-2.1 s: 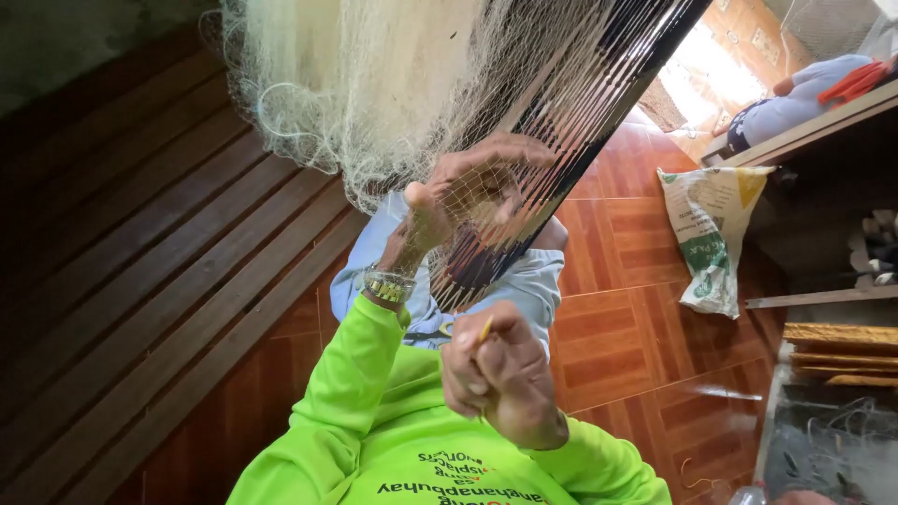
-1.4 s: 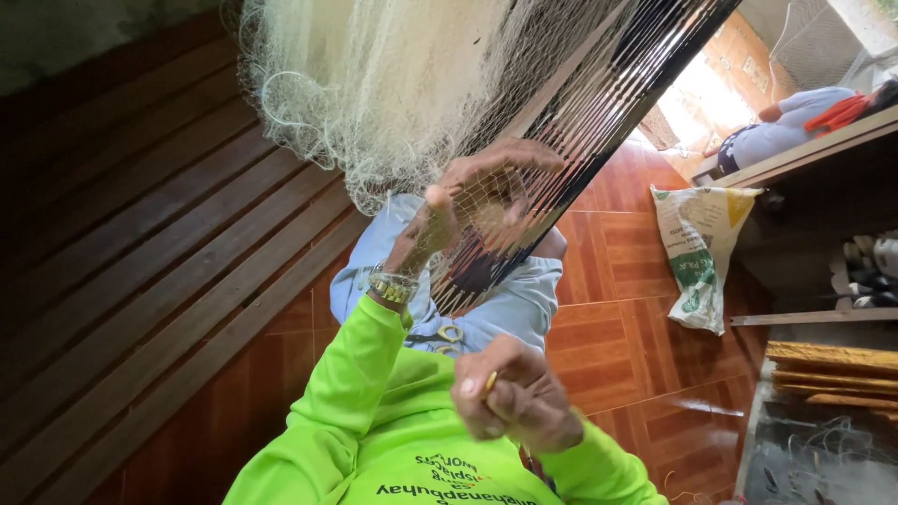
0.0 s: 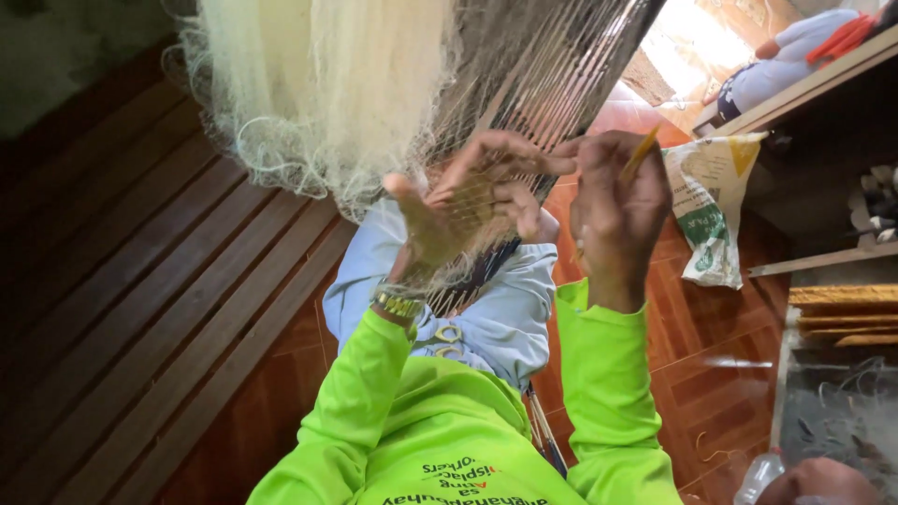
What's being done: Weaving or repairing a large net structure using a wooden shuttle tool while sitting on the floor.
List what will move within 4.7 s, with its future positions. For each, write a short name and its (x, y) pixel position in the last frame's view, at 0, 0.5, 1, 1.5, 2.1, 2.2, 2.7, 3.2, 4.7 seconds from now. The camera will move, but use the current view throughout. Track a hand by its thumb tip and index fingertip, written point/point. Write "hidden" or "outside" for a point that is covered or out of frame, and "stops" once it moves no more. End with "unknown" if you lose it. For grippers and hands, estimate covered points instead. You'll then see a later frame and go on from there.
yellow wooden netting shuttle: (633, 163) (658, 167) (651, 163) (620, 192) (622, 185) (622, 186) (615, 184) (625, 188) (623, 196)
white nylon fishing net: (344, 98) (360, 91) (402, 74) (368, 89) (362, 110) (359, 113) (356, 118) (355, 118) (362, 124)
left hand: (378, 189)/(533, 149) (480, 180)/(513, 159) (331, 228)/(418, 185) (455, 215)/(487, 190) (482, 180)/(494, 180) (486, 181)/(499, 181) (477, 195)/(491, 196) (488, 198)/(506, 189) (494, 217)/(510, 209)
right hand: (593, 147)/(591, 147) (635, 142)/(634, 142) (628, 142)/(627, 153) (583, 150)/(591, 150) (588, 147)/(590, 148) (580, 149)/(586, 148) (574, 156)/(576, 153) (586, 158)/(582, 153) (586, 165)/(583, 160)

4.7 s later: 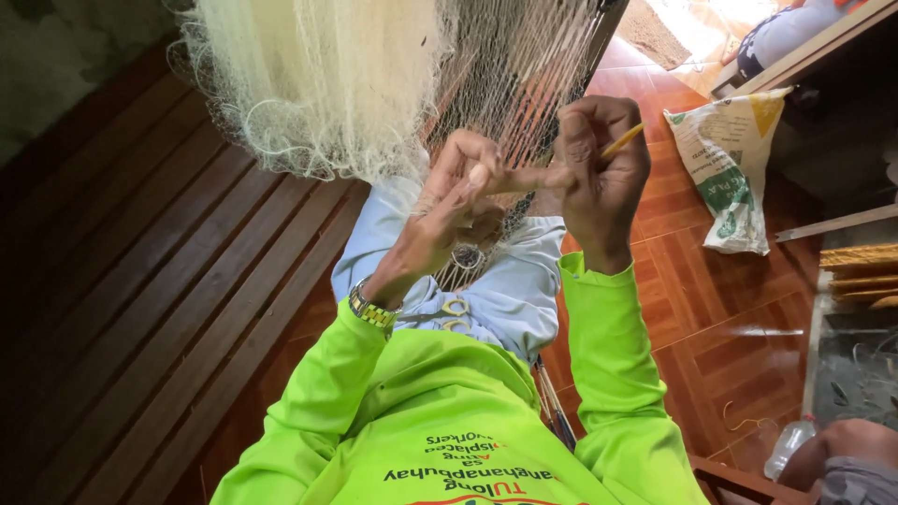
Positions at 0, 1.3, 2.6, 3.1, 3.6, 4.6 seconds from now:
yellow wooden netting shuttle: (616, 144) (591, 146) (507, 317) (675, 291) (623, 204) (568, 164)
white nylon fishing net: (344, 87) (341, 101) (323, 89) (334, 92) (347, 86) (334, 100)
left hand: (481, 173)/(498, 165) (454, 194)/(482, 202) (514, 163)/(506, 165) (471, 129)/(516, 154) (473, 137)/(526, 153) (428, 152)/(484, 156)
right hand: (576, 115)/(573, 110) (547, 122)/(546, 119) (476, 284)/(449, 253) (645, 244)/(597, 204) (638, 189)/(579, 158) (577, 185)/(574, 173)

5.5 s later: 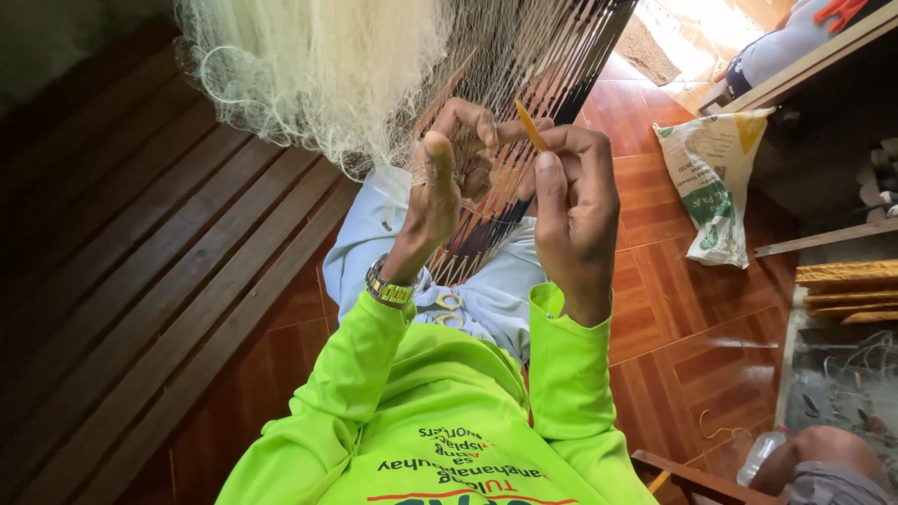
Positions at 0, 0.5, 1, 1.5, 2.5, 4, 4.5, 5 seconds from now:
yellow wooden netting shuttle: (536, 136) (548, 140) (588, 154) (750, 149) (672, 233) (525, 295) (574, 182) (578, 146)
white nylon fishing net: (337, 77) (342, 79) (338, 83) (330, 86) (326, 94) (330, 100) (323, 95) (321, 98)
left hand: (423, 136)/(501, 132) (435, 137)/(505, 139) (492, 144)/(499, 144) (494, 142)/(486, 139) (479, 133)/(476, 149) (517, 150)/(483, 139) (460, 125)/(500, 152) (442, 132)/(484, 151)
right hand: (554, 152)/(542, 139) (553, 152)/(548, 130) (615, 141)/(599, 113) (773, 125)/(748, 134) (605, 229)/(584, 193) (506, 271)/(474, 262) (585, 200)/(580, 184) (595, 160)/(581, 138)

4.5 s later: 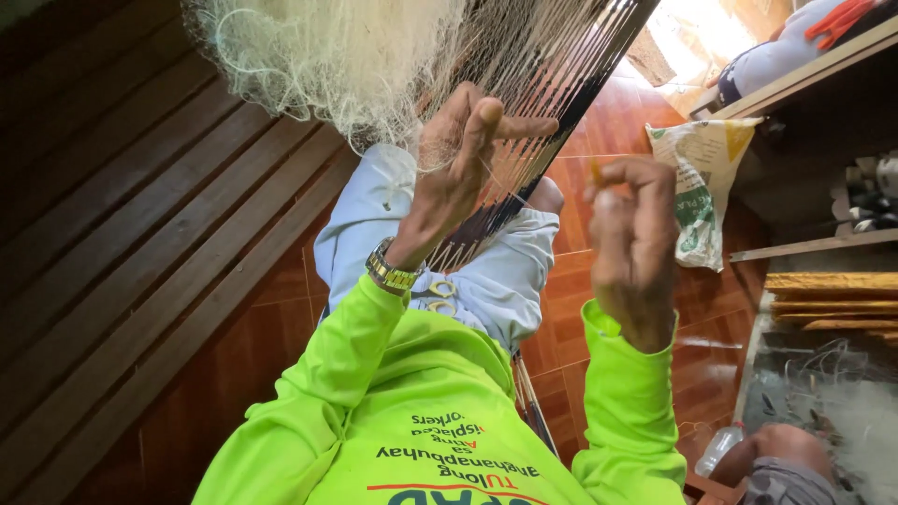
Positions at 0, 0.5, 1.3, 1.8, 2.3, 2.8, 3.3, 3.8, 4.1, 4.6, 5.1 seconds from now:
yellow wooden netting shuttle: (598, 180) (606, 142) (565, 119) (570, 121) (563, 114) (551, 123) (575, 107) (758, 169) (678, 162) (563, 268) (610, 192)
left hand: (489, 109)/(522, 142) (472, 115)/(507, 139) (464, 114)/(508, 147) (438, 111)/(501, 149) (440, 110)/(512, 147) (440, 108)/(505, 153) (476, 127)/(505, 146) (499, 117)/(491, 128) (482, 115)/(489, 129) (505, 121)/(497, 129) (503, 111)/(500, 126)
right hand: (608, 199)/(603, 182) (622, 158)/(610, 135) (576, 128)/(567, 115) (584, 130)/(576, 116) (577, 117)/(569, 111) (571, 113)/(563, 111) (570, 101)/(574, 93) (894, 151)/(804, 165) (642, 145)/(635, 118) (513, 248)/(494, 235) (639, 131)/(644, 90)

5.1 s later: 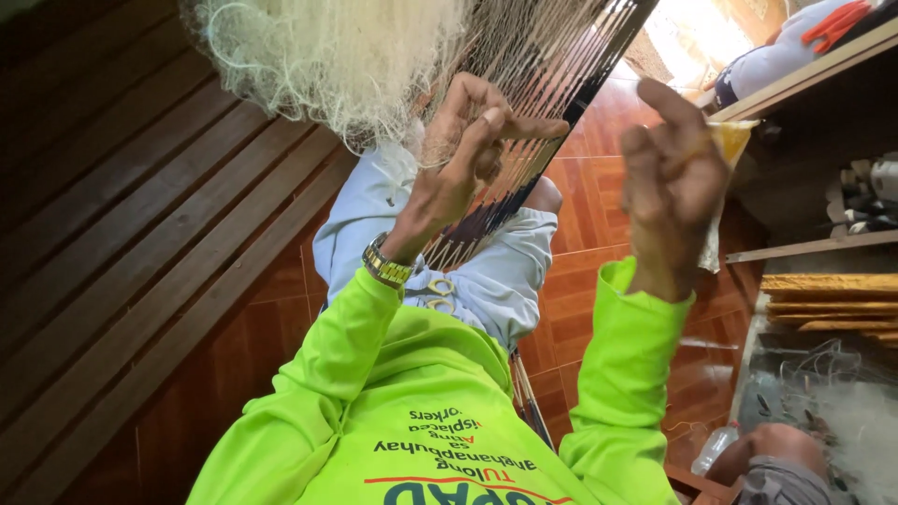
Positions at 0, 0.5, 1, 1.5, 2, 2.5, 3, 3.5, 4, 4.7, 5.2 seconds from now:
yellow wooden netting shuttle: (607, 189) (645, 128) (630, 122) (629, 121) (624, 118) (611, 117) (620, 129) (594, 210) (550, 211) (585, 98) (553, 104)
left hand: (501, 107)/(498, 122) (491, 104)/(488, 116) (491, 111)/(485, 120) (484, 103)/(492, 114) (483, 111)/(486, 119) (472, 111)/(473, 119) (487, 130)/(483, 130) (496, 150)/(493, 139) (494, 134)/(487, 131) (484, 130)/(480, 128) (487, 130)/(479, 130)
right hand: (636, 128)/(641, 88) (590, 103)/(579, 113) (573, 97)/(564, 108) (574, 101)/(565, 106) (565, 101)/(559, 106) (553, 105)/(549, 116) (567, 105)/(568, 103) (552, 173)/(552, 172) (562, 218)/(539, 215) (620, 117)/(588, 87) (582, 121)/(557, 97)

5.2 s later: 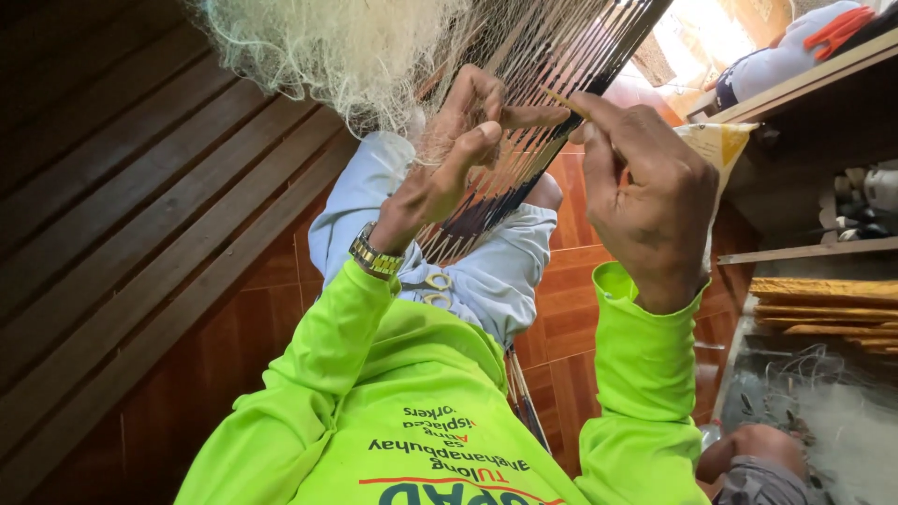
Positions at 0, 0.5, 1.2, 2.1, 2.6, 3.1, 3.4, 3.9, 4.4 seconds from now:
yellow wooden netting shuttle: (568, 104) (589, 94) (582, 95) (541, 149) (454, 267) (639, 305) (698, 178) (518, 280) (588, 91)
white nylon fishing net: (351, 56) (355, 46) (361, 39) (362, 35) (356, 44) (339, 40) (334, 33) (348, 34) (359, 29)
left hand: (501, 128)/(490, 127) (506, 128)/(493, 127) (507, 127)/(492, 125) (507, 150)/(495, 136) (528, 147)/(486, 120) (482, 101)/(539, 96) (482, 98)/(537, 93) (496, 99)/(549, 103) (503, 102)/(549, 115)
right hand: (597, 123)/(573, 96) (615, 113)/(588, 86) (605, 104)/(586, 97) (546, 125)/(564, 109) (447, 297)/(440, 286) (611, 311)/(615, 295) (656, 178)/(637, 166) (532, 286)/(511, 267) (619, 104)/(592, 85)

